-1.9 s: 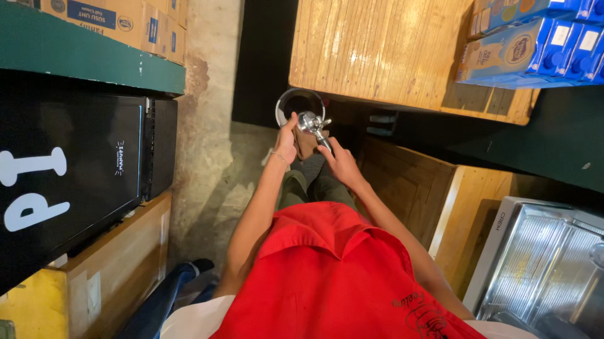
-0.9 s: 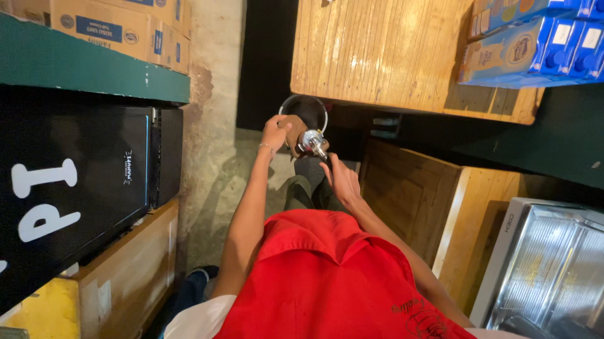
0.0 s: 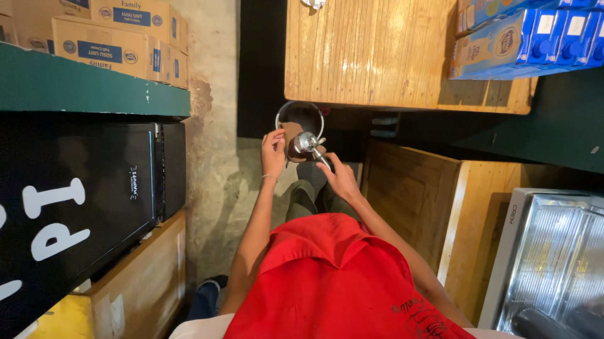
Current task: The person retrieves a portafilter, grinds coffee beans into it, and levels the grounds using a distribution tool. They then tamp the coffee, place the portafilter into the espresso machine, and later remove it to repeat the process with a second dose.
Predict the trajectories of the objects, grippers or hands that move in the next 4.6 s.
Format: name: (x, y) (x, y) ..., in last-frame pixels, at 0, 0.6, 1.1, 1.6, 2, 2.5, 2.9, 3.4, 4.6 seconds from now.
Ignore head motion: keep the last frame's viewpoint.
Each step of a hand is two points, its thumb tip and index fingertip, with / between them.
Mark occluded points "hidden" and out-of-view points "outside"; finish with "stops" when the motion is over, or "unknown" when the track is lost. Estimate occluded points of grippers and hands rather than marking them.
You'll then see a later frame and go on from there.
empty chrome portafilter with black handle: (312, 149) (319, 150) (327, 151) (371, 159) (483, 238) (548, 280) (543, 257) (518, 271) (518, 271)
left hand: (281, 139)/(283, 130) (290, 143)/(285, 135) (319, 135)/(307, 116) (349, 177)/(363, 160) (463, 243)/(469, 233) (492, 274)/(494, 271) (484, 269)/(487, 268) (486, 280)/(481, 280) outside
right hand: (318, 166)/(323, 158) (325, 159)/(321, 168) (331, 165)/(328, 173) (381, 182)/(380, 175) (489, 271)/(490, 260) (546, 306)/(557, 305) (541, 278)/(555, 281) (515, 317)/(532, 318) outside

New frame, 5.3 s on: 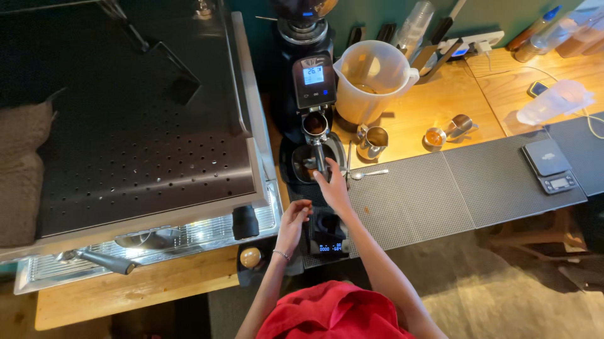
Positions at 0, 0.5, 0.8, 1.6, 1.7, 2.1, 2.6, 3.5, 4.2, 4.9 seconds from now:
portafilter filled with coffee grounds: (316, 136) (319, 139) (334, 165) (342, 225) (341, 224) (338, 221) (336, 220) (340, 226) stops
large metal spoon: (311, 163) (311, 163) (311, 163) (311, 163) (311, 163) (311, 163) (311, 163) (323, 149) (336, 150) (330, 168)
left hand: (306, 208)/(310, 203) (308, 202)/(311, 196) (310, 201)/(312, 194) (307, 212)/(314, 207) (307, 212)/(315, 207) (307, 210)/(315, 205) (307, 208)/(316, 203) (306, 180)/(295, 173) (308, 184)/(300, 170) (308, 185)/(297, 177)
right hand: (314, 171)/(327, 159) (317, 159)/(320, 161) (335, 182)/(337, 186) (355, 238)/(357, 233) (353, 236)/(355, 230) (349, 225)/(353, 221) (347, 212)/(347, 213) (338, 159)/(334, 156) (357, 164)/(351, 161) (353, 178)/(348, 176)

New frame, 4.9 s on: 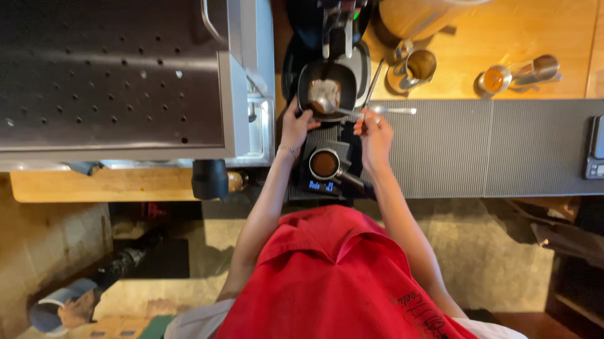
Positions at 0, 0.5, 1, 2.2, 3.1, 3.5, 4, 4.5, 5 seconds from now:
large metal spoon: (340, 110) (341, 157) (348, 144) (354, 102) (337, 106) (344, 140) (344, 140) (350, 110) (351, 86)
left hand: (310, 110)/(299, 94) (304, 135)/(300, 121) (301, 142)/(298, 128) (308, 116)/(301, 92) (311, 107)/(305, 90) (306, 112)/(296, 100) (304, 125)/(299, 109) (306, 109)/(297, 98) (310, 102)/(301, 86)
right hand: (368, 116)/(362, 112) (382, 159)/(372, 161) (391, 154)/(382, 150) (379, 114)/(372, 108) (368, 113)/(360, 108) (389, 140)/(377, 139) (389, 146)/(377, 145) (386, 121)/(376, 116) (370, 98)/(365, 91)

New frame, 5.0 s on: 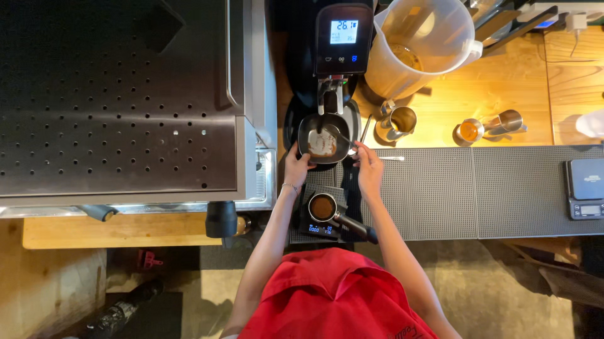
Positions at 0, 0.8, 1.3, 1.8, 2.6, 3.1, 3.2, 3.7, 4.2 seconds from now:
large metal spoon: (343, 139) (336, 155) (331, 150) (349, 165) (335, 199) (341, 143) (344, 138) (339, 139) (351, 146)
left hand: (309, 153)/(300, 139) (310, 154)/(303, 136) (310, 154)/(301, 137) (310, 151)/(297, 141) (307, 169)/(298, 156) (309, 150)/(300, 140) (311, 151)/(303, 137) stops
right hand: (361, 149)/(356, 143) (360, 160)/(352, 156) (359, 159)/(351, 155) (383, 173)/(373, 169) (373, 202)/(362, 203) (368, 159)/(362, 152) (363, 152)/(358, 146) (357, 150)/(351, 146) (372, 152)/(365, 149)

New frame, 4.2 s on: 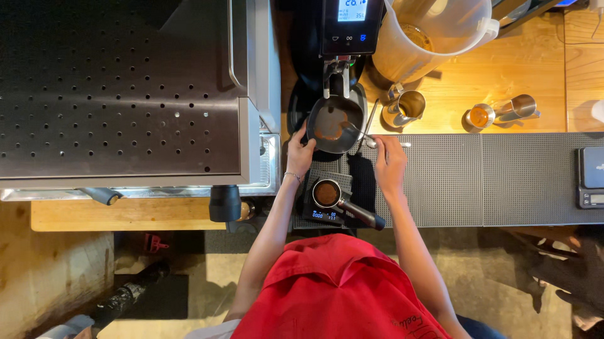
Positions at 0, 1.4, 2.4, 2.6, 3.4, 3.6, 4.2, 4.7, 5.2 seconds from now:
large metal spoon: (358, 132) (356, 152) (356, 141) (354, 135) (339, 141) (339, 140) (343, 138) (348, 190) (360, 146)
right hand: (379, 139)/(372, 136) (391, 159)/(382, 156) (384, 155)/(376, 151) (378, 144)/(370, 139) (363, 146)/(356, 144) (363, 145)/(355, 143) (373, 148)/(366, 144) (380, 193)/(372, 193) (387, 157)/(379, 152)

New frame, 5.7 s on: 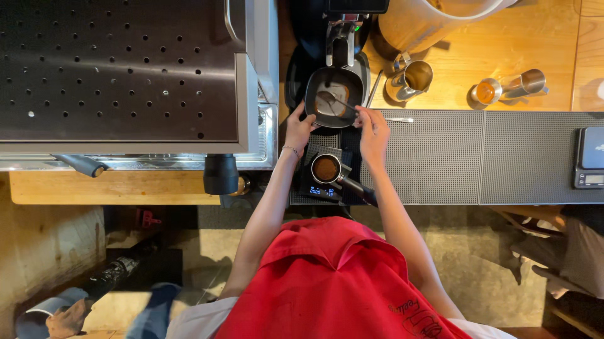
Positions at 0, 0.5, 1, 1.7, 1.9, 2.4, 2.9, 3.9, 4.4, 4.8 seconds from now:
large metal spoon: (339, 102) (340, 114) (339, 109) (352, 155) (355, 121) (334, 103) stops
left hand: (313, 115)/(307, 99) (316, 114)/(309, 96) (310, 114)/(302, 99) (308, 112)/(300, 100) (308, 112)/(300, 100) (307, 112)/(299, 99) (308, 116)/(300, 103) (307, 142)/(302, 127) (305, 168)/(300, 153) (288, 188)/(285, 171)
right hand: (364, 112)/(357, 108) (368, 119)/(360, 117) (367, 118)/(359, 115) (388, 158)/(377, 160) (389, 134)/(378, 130) (359, 124)/(359, 116) (370, 134)/(364, 128) (358, 177)/(362, 177) (346, 195)/(356, 186) (338, 196)/(347, 190)

